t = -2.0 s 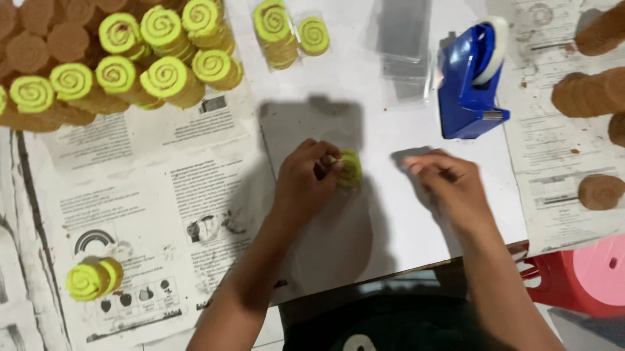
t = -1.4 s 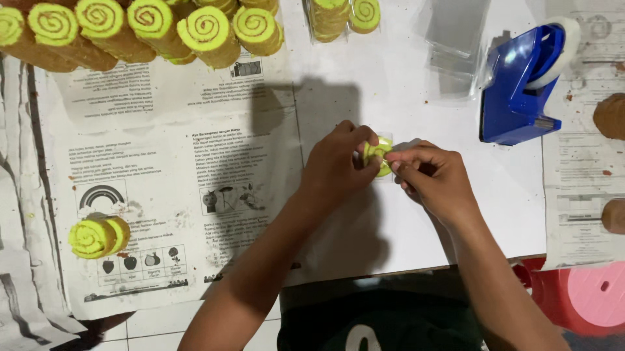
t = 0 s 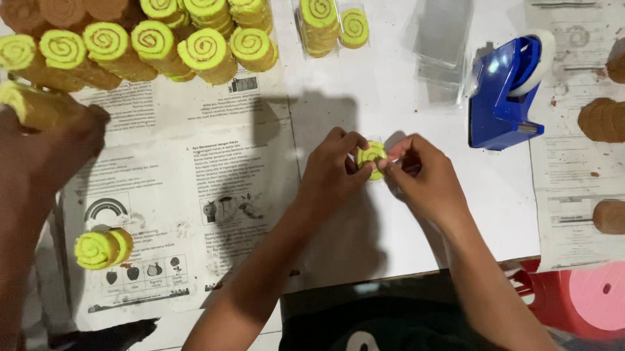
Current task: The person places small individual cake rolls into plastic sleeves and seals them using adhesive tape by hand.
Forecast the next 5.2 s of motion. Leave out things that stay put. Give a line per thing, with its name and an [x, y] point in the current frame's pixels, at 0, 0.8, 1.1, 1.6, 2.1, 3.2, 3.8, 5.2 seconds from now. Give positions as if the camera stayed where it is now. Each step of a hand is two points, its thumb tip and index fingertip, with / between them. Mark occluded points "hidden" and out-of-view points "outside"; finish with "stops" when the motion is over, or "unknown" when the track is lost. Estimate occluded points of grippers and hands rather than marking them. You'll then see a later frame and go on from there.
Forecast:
yellow-green cake roll slice in clear sleeve: [372, 160] [357, 19] stops
yellow-green spiral cake roll slice: [250, 45] [250, 45] [250, 45] [250, 45] [250, 45] [375, 125] [371, 157] [358, 158]
clear plastic sleeve: hidden hidden hidden [443, 38] [334, 131] [346, 143] [349, 156] [347, 160]
left hand: [368, 167]/[365, 149] [356, 138]/[347, 124] [357, 138]/[347, 126] [353, 129]/[345, 122] [328, 151]/[326, 130] [332, 151]/[330, 134] [334, 150]/[333, 136] [337, 148]/[333, 135]
right hand: [383, 167]/[388, 158] [366, 19]/[372, 15] [399, 13]/[403, 4] [436, 35]/[437, 29] [330, 135]/[327, 111] [347, 146]/[373, 109] [361, 182]/[386, 142] [355, 181]/[356, 157]

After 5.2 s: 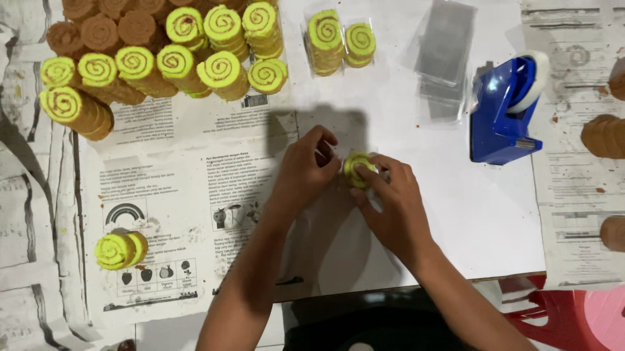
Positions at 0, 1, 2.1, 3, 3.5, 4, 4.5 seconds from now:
clear plastic sleeve: [348, 171] [354, 170] [361, 169] [365, 173] [369, 171] [363, 173] [360, 165]
left hand: [338, 159]/[334, 147] [332, 152]/[339, 144] [354, 163]/[349, 155] [360, 164]/[355, 161] [359, 164]/[360, 161] [354, 164]/[355, 161] [356, 164]/[353, 160]
right hand: [355, 191]/[356, 169] [364, 177]/[363, 164] [372, 170]/[369, 160] [395, 166]/[396, 148] [531, 130]/[524, 133] [501, 171]/[496, 172] [374, 182]/[369, 172]

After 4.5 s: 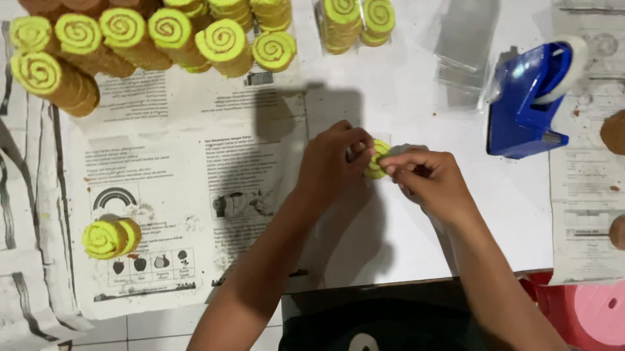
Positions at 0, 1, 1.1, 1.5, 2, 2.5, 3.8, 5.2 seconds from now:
yellow-green spiral cake roll slice: [377, 159] [375, 159] [375, 160] [376, 162] [376, 160] [402, 18] [383, 10] [383, 10]
yellow-green spiral cake roll slice: [274, 50] [274, 50] [274, 50] [274, 50] [274, 50] [274, 50] [274, 50] [389, 159]
clear plastic sleeve: [378, 156] [375, 159] [375, 160] [376, 160] [376, 158] [402, 18] [383, 9] [383, 9]
left hand: [370, 154]/[368, 149] [370, 165]/[371, 152] [369, 165]/[371, 151] [368, 165]/[370, 149] [372, 165]/[370, 144] [361, 147]/[359, 129] [347, 118]/[333, 110] [354, 158]/[345, 138]
right hand: [391, 174]/[385, 164] [384, 165]/[383, 160] [383, 162]/[384, 158] [385, 156]/[393, 113] [385, 169]/[397, 158] [408, 24]/[431, 5] [419, 166]/[402, 146] [376, 178]/[402, 140]

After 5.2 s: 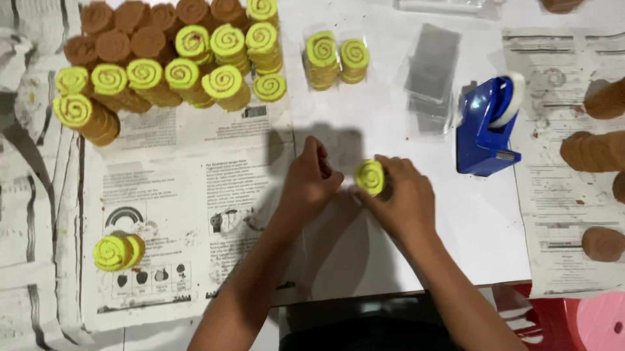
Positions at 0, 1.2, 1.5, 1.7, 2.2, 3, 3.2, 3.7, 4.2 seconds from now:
yellow-green spiral cake roll slice: [370, 176] [358, 170] stops
clear plastic sleeve: [348, 182] [349, 177] [351, 174] [353, 172] [357, 173] stops
left hand: [335, 174]/[326, 157] [337, 174]/[330, 157] [337, 173]/[330, 157] [340, 172]/[333, 159] [341, 171]/[345, 157] [346, 169]/[357, 161] [347, 170]/[357, 162] stops
right hand: [355, 191]/[378, 158] [359, 185]/[359, 169] [362, 185]/[353, 172] [360, 185]/[351, 172] [361, 181]/[365, 164] [366, 173]/[367, 163] [365, 173]/[367, 162] [532, 136]/[533, 135] [525, 148]/[523, 153]

